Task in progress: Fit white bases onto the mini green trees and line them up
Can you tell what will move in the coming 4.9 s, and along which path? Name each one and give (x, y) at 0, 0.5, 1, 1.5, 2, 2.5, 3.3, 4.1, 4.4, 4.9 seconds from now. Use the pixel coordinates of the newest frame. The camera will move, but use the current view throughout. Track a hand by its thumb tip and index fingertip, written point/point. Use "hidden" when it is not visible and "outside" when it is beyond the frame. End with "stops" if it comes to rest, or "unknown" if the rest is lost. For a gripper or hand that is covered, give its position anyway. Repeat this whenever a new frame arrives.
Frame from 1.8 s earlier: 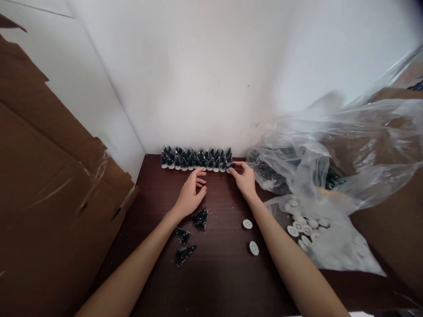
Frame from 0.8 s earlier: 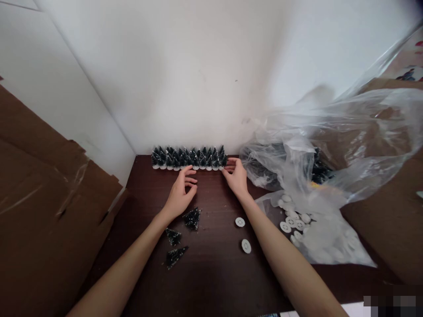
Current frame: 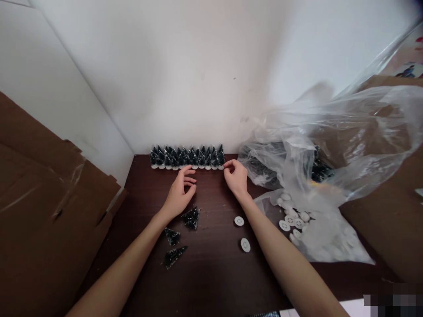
left hand: (194, 184)/(192, 167) (194, 184)/(193, 167) (194, 184)/(193, 167) (194, 185)/(193, 168) (195, 185)/(193, 167) (195, 185)/(192, 167) (195, 185)/(188, 163) (196, 187)/(191, 164) (196, 187)/(194, 166) (201, 196)/(204, 188)
right hand: (228, 169)/(223, 168) (224, 167)/(218, 159) (226, 166)/(219, 165) (226, 167)/(220, 165) (229, 171)/(221, 172) (227, 170)/(220, 172) (222, 172)/(216, 175) (214, 177)/(208, 181) (213, 178)/(206, 181) (214, 188)/(208, 187)

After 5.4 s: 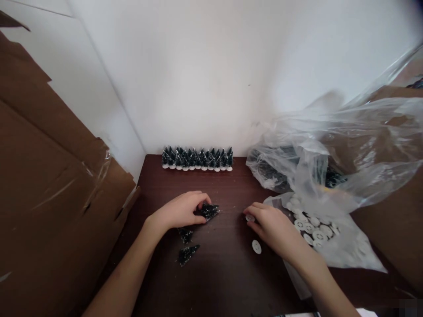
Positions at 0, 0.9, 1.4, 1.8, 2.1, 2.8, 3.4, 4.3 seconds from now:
mini green tree: (210, 211) (215, 190) (211, 184) (216, 186) (218, 189) stops
mini green tree: (203, 214) (210, 194) (206, 185) (210, 188) (209, 193) (199, 209) stops
round white base: (250, 217) (223, 196) (229, 188) (226, 191) stops
left hand: (204, 220)/(209, 209) (218, 199)/(220, 187) (216, 190)/(216, 180) (216, 186)/(212, 182) (215, 186)/(214, 184) (219, 193)/(216, 187) (218, 191)/(219, 184) (218, 191)/(216, 187)
right hand: (252, 221)/(244, 219) (221, 193)/(221, 189) (229, 186)/(227, 183) (227, 189)/(224, 186) (227, 189)/(224, 186) (229, 188)/(226, 186) (227, 189)/(224, 188) (228, 192)/(224, 189)

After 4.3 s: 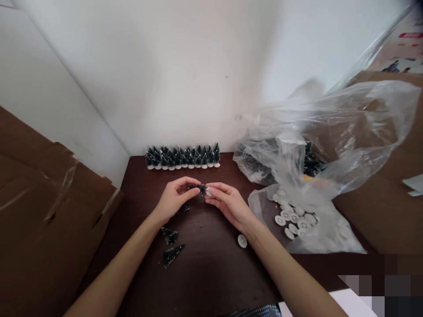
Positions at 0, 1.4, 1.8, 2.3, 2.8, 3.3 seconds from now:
mini green tree: (202, 189) (198, 189) (197, 185) (199, 185) (188, 178) (143, 169)
round white base: (208, 191) (208, 192) (203, 194) (204, 193) (195, 184) (148, 174)
left hand: (201, 189)/(200, 185) (201, 192)/(201, 186) (202, 192)/(201, 183) (206, 198)/(204, 182) (196, 188)/(192, 176) (149, 174)/(145, 165)

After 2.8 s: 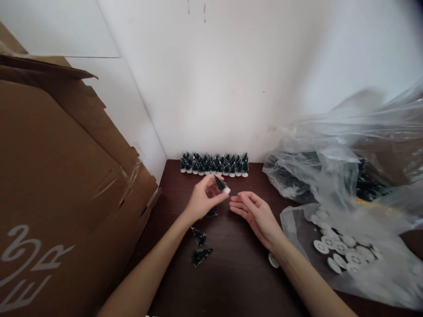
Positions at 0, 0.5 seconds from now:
mini green tree: (220, 184) (177, 171)
round white base: (227, 190) (181, 176)
left hand: (228, 194)/(223, 182) (182, 175)/(180, 167)

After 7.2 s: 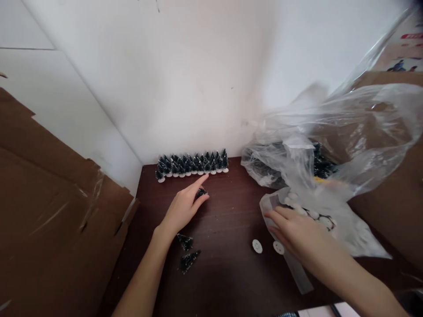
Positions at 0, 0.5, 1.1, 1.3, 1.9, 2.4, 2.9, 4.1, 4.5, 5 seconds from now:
mini green tree: (200, 193) (203, 197) (203, 196) (202, 193) (205, 195) (205, 196) (207, 195) (211, 191) (211, 195) (213, 198)
round white base: (257, 247) (257, 247) (215, 203) (214, 192) (216, 195) (215, 197) (214, 197) (216, 196) (214, 201) (209, 208)
left hand: (206, 196)/(207, 177) (210, 199)/(208, 195) (210, 195)/(210, 195) (206, 192)/(207, 192) (208, 189)/(209, 194) (207, 190)/(208, 194) (208, 192)/(208, 182) (208, 187)/(207, 186) (211, 189)/(211, 187) (215, 196)/(215, 196)
right hand: (272, 220)/(267, 220) (263, 252)/(247, 245) (216, 208)/(213, 200) (215, 190)/(214, 187) (217, 193)/(214, 190) (217, 194)/(214, 191) (214, 198)/(212, 193) (213, 199)/(218, 195) (210, 204)/(217, 197) (204, 214)/(210, 188)

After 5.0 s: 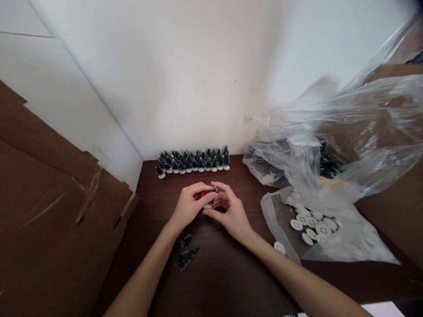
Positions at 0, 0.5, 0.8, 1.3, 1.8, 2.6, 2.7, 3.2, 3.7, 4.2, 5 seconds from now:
mini green tree: (213, 195) (214, 194) (213, 194) (214, 196) (215, 194) (218, 198) (217, 196) (210, 189) (173, 165) (169, 171) (167, 172)
round white base: (208, 205) (209, 206) (208, 206) (208, 206) (213, 203) (214, 201) (214, 200) (206, 193) (171, 175) (166, 179) (167, 179)
left hand: (215, 193)/(215, 193) (215, 194)/(216, 194) (215, 194)/(215, 194) (215, 193)/(216, 194) (192, 180)/(195, 184) (204, 190)/(207, 190) (200, 186)/(202, 189) (179, 174)/(183, 175) (197, 192)/(194, 203) (199, 192)/(197, 196) (198, 193)/(199, 188)
right hand: (204, 211)/(210, 185) (204, 211)/(211, 185) (204, 210)/(212, 183) (205, 210)/(211, 185) (214, 206)/(213, 187) (218, 202)/(213, 197) (218, 201)/(213, 197) (210, 194)/(206, 189) (173, 174)/(171, 167) (166, 176)/(169, 175) (166, 168)/(170, 169)

